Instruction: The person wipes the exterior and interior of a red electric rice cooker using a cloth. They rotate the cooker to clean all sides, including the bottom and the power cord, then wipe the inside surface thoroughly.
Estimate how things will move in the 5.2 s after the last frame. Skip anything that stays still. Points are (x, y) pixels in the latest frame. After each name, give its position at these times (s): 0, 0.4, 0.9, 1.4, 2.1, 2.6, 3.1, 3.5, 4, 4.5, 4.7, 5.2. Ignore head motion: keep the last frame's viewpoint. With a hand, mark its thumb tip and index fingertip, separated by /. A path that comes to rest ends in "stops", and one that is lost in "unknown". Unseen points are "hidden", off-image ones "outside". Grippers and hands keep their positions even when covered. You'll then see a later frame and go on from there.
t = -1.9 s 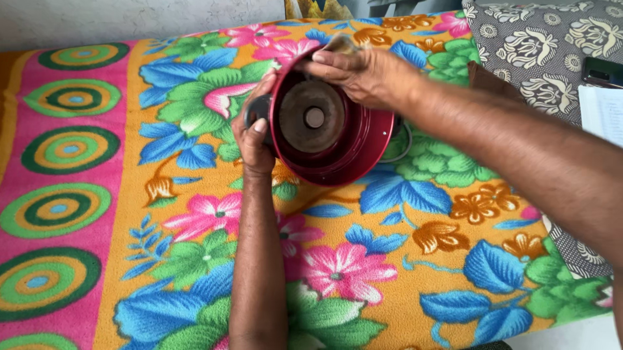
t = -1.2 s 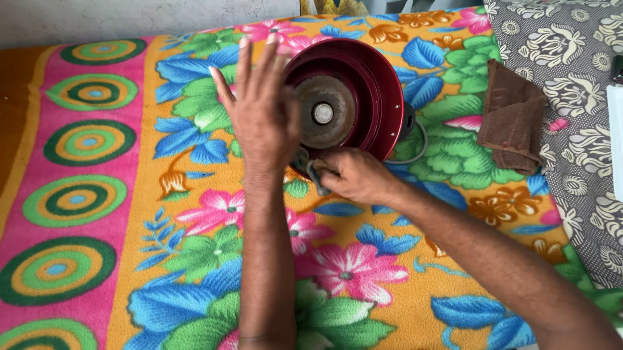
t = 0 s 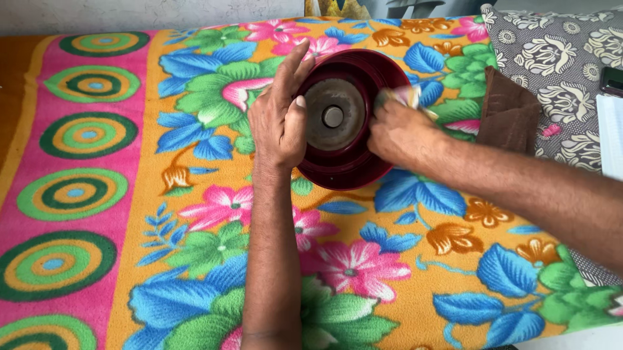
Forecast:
red electric rice cooker: (349, 119) (345, 117) (323, 93) (322, 70) (312, 87) (310, 75) (295, 111) (293, 114) (287, 82) (279, 79) (300, 83) (320, 90)
yellow and blue striped cloth: (401, 97) (383, 37) (412, 103) (355, 148) (420, 117) (364, 116) (354, 125) (345, 152) (325, 133) (347, 111) (368, 103) (385, 102)
left hand: (302, 103)/(300, 44) (304, 104)/(300, 56) (280, 80)/(273, 69) (362, 121)/(359, 123) (315, 98)/(303, 104) (307, 79)/(300, 88) (248, 90)/(229, 84) (329, 127)/(280, 79) (294, 88)/(243, 54) (280, 115)/(208, 58) (289, 116)/(229, 67) (273, 82)/(255, 62)
right hand: (391, 143)/(394, 139) (373, 89)/(372, 71) (432, 120)/(433, 98) (362, 171)/(363, 143) (427, 115)/(427, 109) (323, 124)/(326, 117) (334, 149)/(339, 108) (342, 117)/(348, 131) (338, 120)/(341, 132) (329, 137)/(346, 128) (347, 128)/(369, 124) (374, 112)/(376, 110)

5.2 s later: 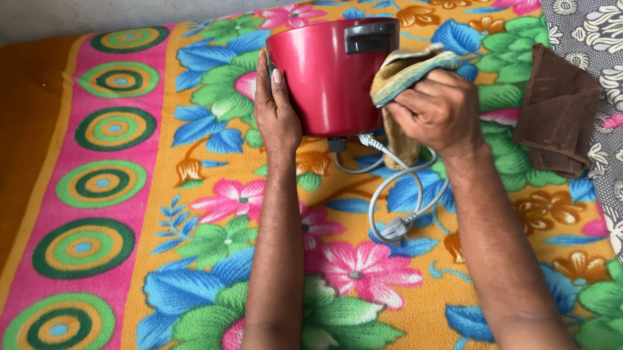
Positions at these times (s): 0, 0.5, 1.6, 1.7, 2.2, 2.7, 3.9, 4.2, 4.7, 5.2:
red electric rice cooker: (331, 78) (328, 74) (328, 75) (329, 76) (333, 73) (318, 64) (324, 69) (329, 73) (334, 79) (334, 83)
yellow and blue striped cloth: (404, 87) (335, 22) (331, 21) (336, 40) (376, 93) (332, 39) (334, 28) (347, 63) (370, 81) (400, 105)
left hand: (277, 72)/(262, 51) (289, 73)/(270, 50) (288, 74)/(269, 50) (288, 74)/(270, 52) (286, 77)/(268, 56) (273, 79)/(257, 61) (283, 76)/(264, 56) (284, 77)/(267, 57) (288, 78)/(271, 56) (287, 82)/(271, 60)
right hand: (391, 100)/(393, 98) (315, 93)/(312, 65) (342, 47)/(341, 28) (345, 67)/(348, 52) (372, 103)/(377, 87) (330, 76)/(342, 59) (324, 63)/(343, 45) (340, 91)/(355, 82) (359, 103)/(372, 84) (398, 92)/(405, 79)

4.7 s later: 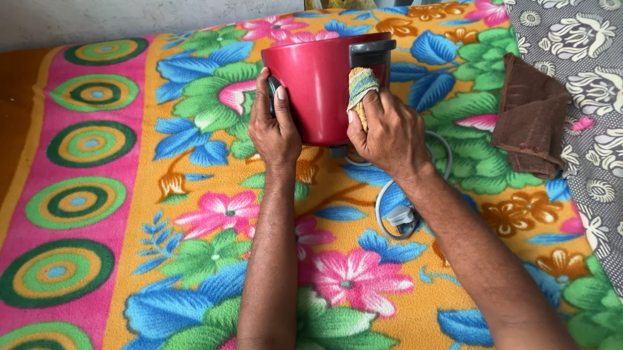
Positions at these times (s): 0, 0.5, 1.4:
yellow and blue striped cloth: (362, 91) (390, 114) (361, 101)
right hand: (352, 113)/(364, 94) (387, 101)/(393, 88) (352, 120)/(361, 101)

